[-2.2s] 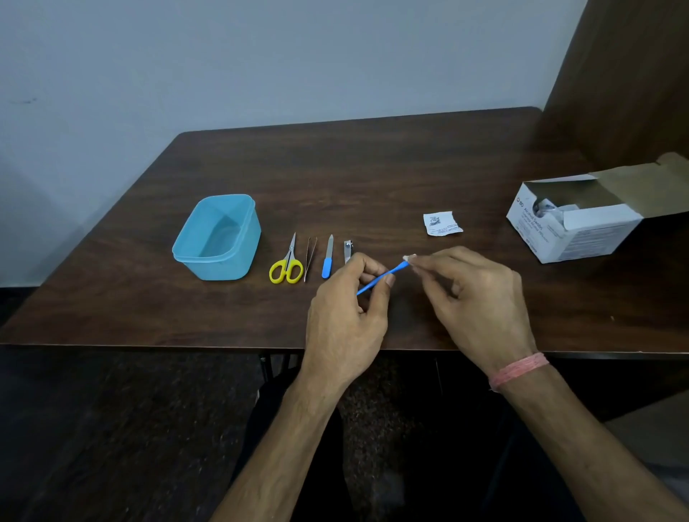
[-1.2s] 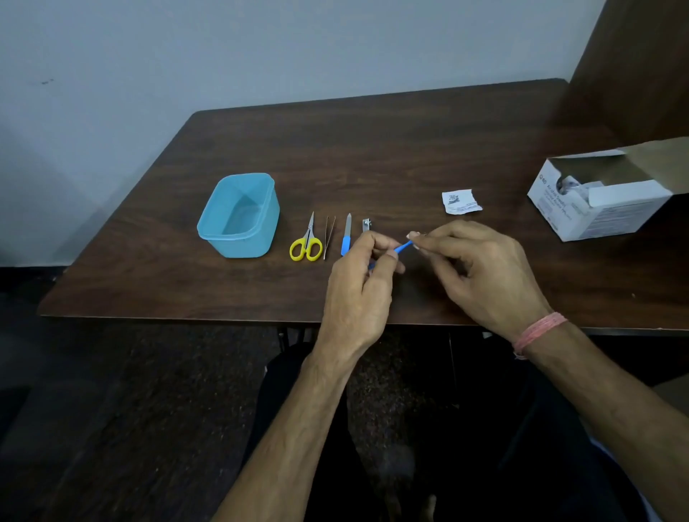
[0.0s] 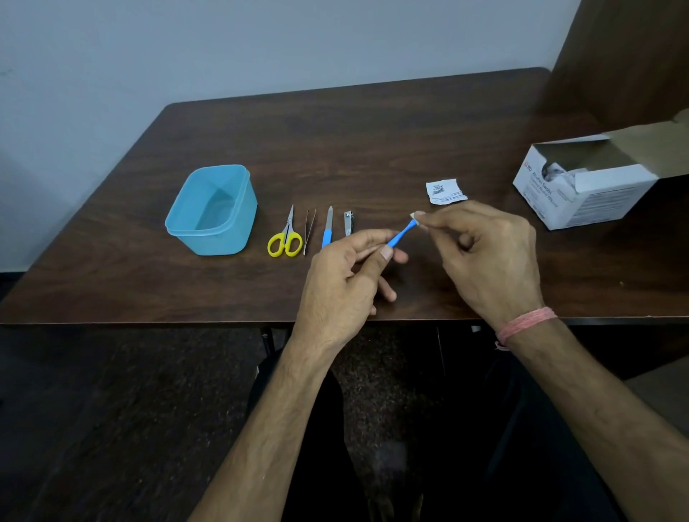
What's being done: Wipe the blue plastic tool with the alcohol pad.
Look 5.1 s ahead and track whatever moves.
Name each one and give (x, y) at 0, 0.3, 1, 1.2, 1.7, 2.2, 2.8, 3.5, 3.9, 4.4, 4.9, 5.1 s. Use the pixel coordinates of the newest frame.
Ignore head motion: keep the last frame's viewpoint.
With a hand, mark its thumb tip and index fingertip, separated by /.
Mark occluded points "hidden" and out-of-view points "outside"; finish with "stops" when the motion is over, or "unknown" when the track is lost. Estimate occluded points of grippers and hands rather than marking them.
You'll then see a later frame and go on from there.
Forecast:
small white alcohol pad: (416, 216) (412, 219) (417, 222) (414, 218) (411, 215) (402, 226) (408, 222) (415, 220) (409, 224) stops
left hand: (381, 249)/(396, 235) (381, 250)/(394, 236) (380, 250)/(394, 237) (379, 246)/(393, 233) (382, 244)/(394, 229) (383, 246)/(395, 230) (381, 245)/(393, 229) (379, 243)/(395, 233) (379, 242)/(397, 238) (377, 240)/(396, 245) (378, 236)/(401, 253) (376, 233)/(398, 260)
right hand: (436, 223)/(424, 213) (430, 225)/(421, 214) (430, 232)/(426, 227) (426, 227)/(422, 217) (433, 224)/(418, 213) (420, 228)/(409, 221) (427, 225)/(414, 221) (426, 222)/(423, 222) (422, 226)/(417, 219) (425, 220)/(422, 226) stops

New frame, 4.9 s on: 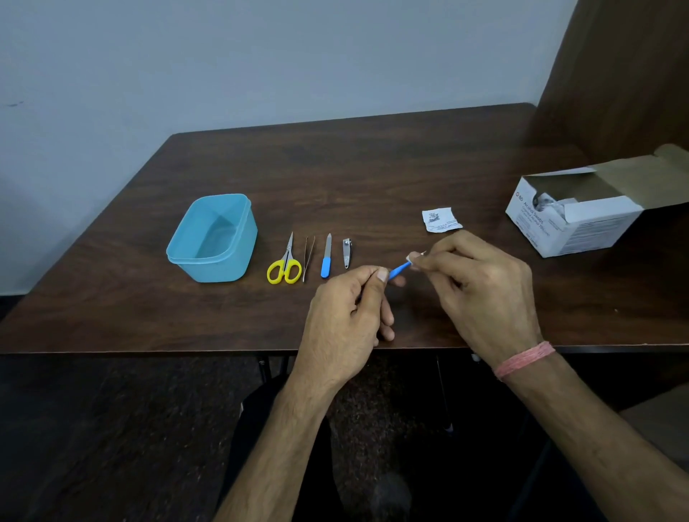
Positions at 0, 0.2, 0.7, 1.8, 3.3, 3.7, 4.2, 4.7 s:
left hand: (378, 269)/(401, 286) (376, 266)/(398, 292) (377, 263)/(399, 295) (389, 275)/(406, 280) (378, 268)/(392, 270) (382, 270)/(394, 263) stops
right hand: (424, 254)/(419, 259) (423, 253)/(421, 259) (427, 244)/(425, 252) (421, 249)/(420, 258) (427, 241)/(422, 238) (424, 244)/(420, 240) (421, 247)/(417, 242) (422, 243)/(416, 236)

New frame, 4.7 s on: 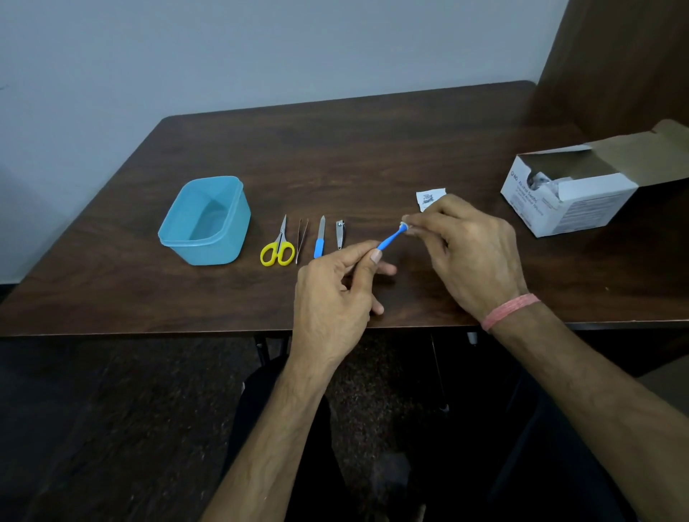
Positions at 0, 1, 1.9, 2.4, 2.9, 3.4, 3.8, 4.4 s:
small white alcohol pad: (406, 226) (400, 228) (399, 229) (400, 233) (405, 229) (393, 239) (399, 232) (404, 227)
right hand: (414, 222)/(409, 216) (421, 223)/(402, 213) (415, 223)/(404, 215) (406, 231)/(397, 221) (410, 223)/(404, 223) (405, 236)/(392, 225) (409, 230)/(404, 224) (415, 219)/(413, 222)

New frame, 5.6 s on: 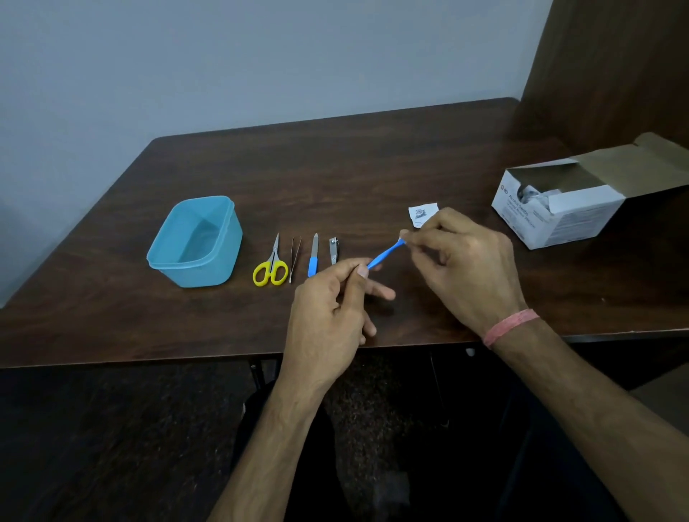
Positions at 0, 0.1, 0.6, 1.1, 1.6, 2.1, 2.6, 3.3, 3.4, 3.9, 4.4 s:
small white alcohol pad: (404, 239) (407, 238) (410, 233) (408, 230) (402, 233) (405, 230) (397, 244) (395, 252) (395, 252) (405, 240) (401, 246)
left hand: (357, 268)/(375, 263) (356, 268)/(375, 265) (357, 266)/(378, 265) (355, 266)/(372, 260) (355, 263)/(371, 256) (352, 261)/(368, 254) (356, 264)/(374, 256) (362, 267)/(376, 263) (364, 267)/(377, 259) (374, 268)/(377, 267) (369, 270)/(376, 271)
right hand: (415, 238)/(410, 236) (417, 238)/(412, 235) (423, 236)/(418, 230) (424, 233)/(417, 221) (421, 233)/(406, 223) (427, 227)/(410, 218) (414, 239)/(401, 229) (405, 246)/(393, 239) (406, 247)/(394, 238) (416, 234)/(408, 229) (413, 243)/(396, 237)

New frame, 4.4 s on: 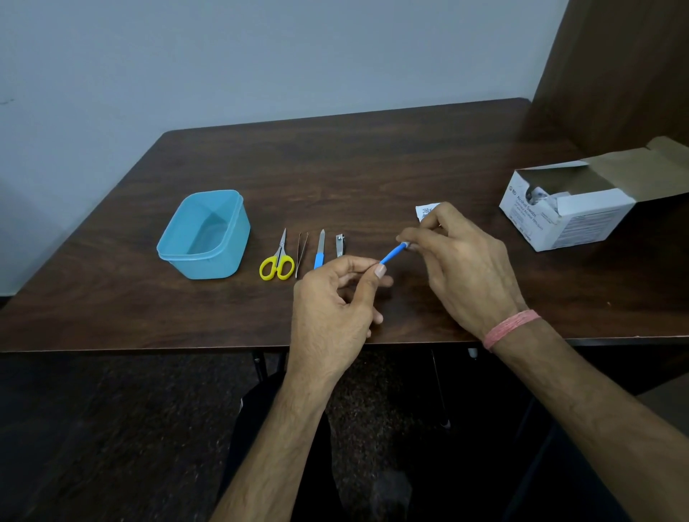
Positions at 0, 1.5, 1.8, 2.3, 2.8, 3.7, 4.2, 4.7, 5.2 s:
small white alcohol pad: (407, 244) (407, 255) (405, 254) (403, 251) (400, 261) (400, 260) (400, 260) (400, 260) (392, 254)
left hand: (375, 267)/(382, 269) (378, 272)/(383, 273) (374, 265)/(383, 275) (379, 268)/(383, 277) (375, 272)/(382, 272) (384, 272)/(389, 268) (382, 264)/(388, 280) (392, 274)/(389, 278) (370, 265)/(379, 267)
right hand: (419, 242)/(403, 236) (410, 254)/(403, 248) (407, 255)/(397, 246) (411, 249)/(405, 242) (404, 259)/(397, 257) (406, 254)/(403, 254) (406, 257)/(400, 256) (408, 252)/(403, 250) (415, 253)/(384, 233)

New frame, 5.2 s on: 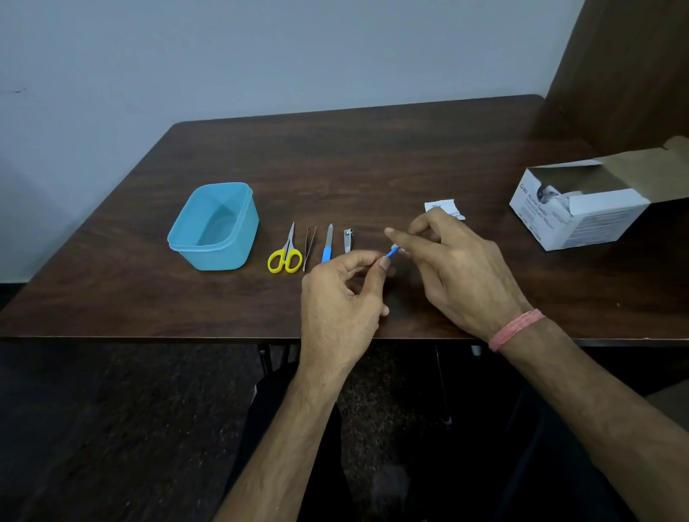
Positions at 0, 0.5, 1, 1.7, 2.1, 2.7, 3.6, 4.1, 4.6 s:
blue plastic cuticle tool: (392, 252) (407, 233) (411, 229) (410, 226) (395, 249) (387, 238) (349, 241) (345, 243) (352, 241)
small white alcohol pad: (401, 250) (399, 237) (387, 248) (389, 254) (399, 249) hidden hidden (379, 259) (383, 264)
left hand: (378, 260)/(387, 262) (376, 255)/(384, 260) (373, 258)/(389, 250) (379, 259)/(393, 255) (366, 243)/(391, 257) (380, 250)/(387, 257) (342, 231)/(347, 246) (334, 231)/(344, 237) (364, 256)/(374, 241)
right hand: (423, 250)/(393, 229) (417, 240)/(406, 236) (412, 252)/(394, 249) (417, 248)/(392, 235) (422, 249)/(397, 237) (396, 272)/(374, 270) (389, 271)/(379, 259) (395, 262)/(388, 256) (404, 256)/(388, 250)

